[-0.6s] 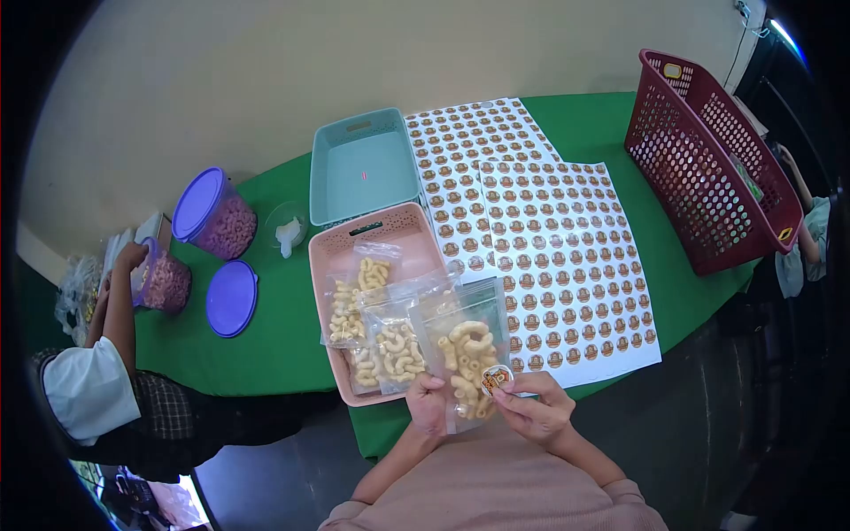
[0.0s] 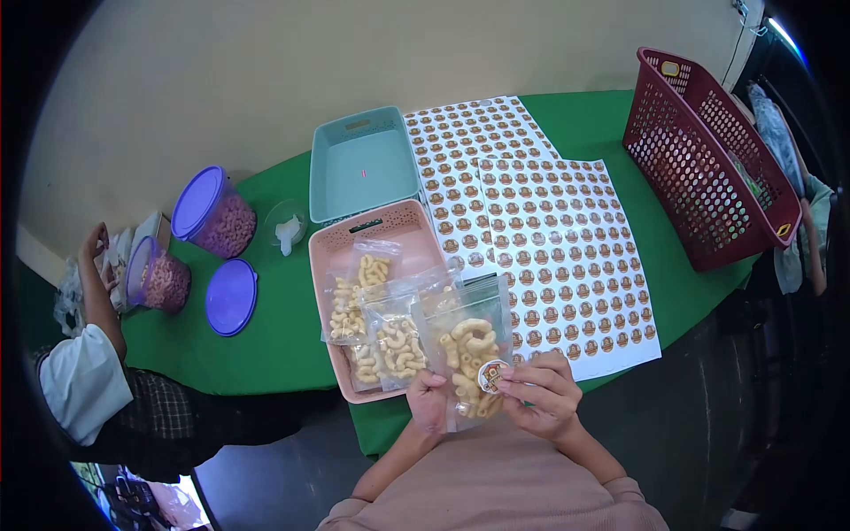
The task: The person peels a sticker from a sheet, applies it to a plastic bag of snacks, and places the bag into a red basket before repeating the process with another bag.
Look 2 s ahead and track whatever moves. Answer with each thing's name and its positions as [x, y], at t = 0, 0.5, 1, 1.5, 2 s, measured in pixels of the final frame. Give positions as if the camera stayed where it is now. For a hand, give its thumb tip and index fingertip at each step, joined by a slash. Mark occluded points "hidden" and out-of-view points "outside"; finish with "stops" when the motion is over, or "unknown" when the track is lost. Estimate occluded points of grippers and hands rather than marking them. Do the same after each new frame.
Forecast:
left hand: [437, 380]/[467, 337] [430, 386]/[462, 348] [450, 391]/[454, 367] [436, 392]/[455, 358] [451, 397]/[466, 349]

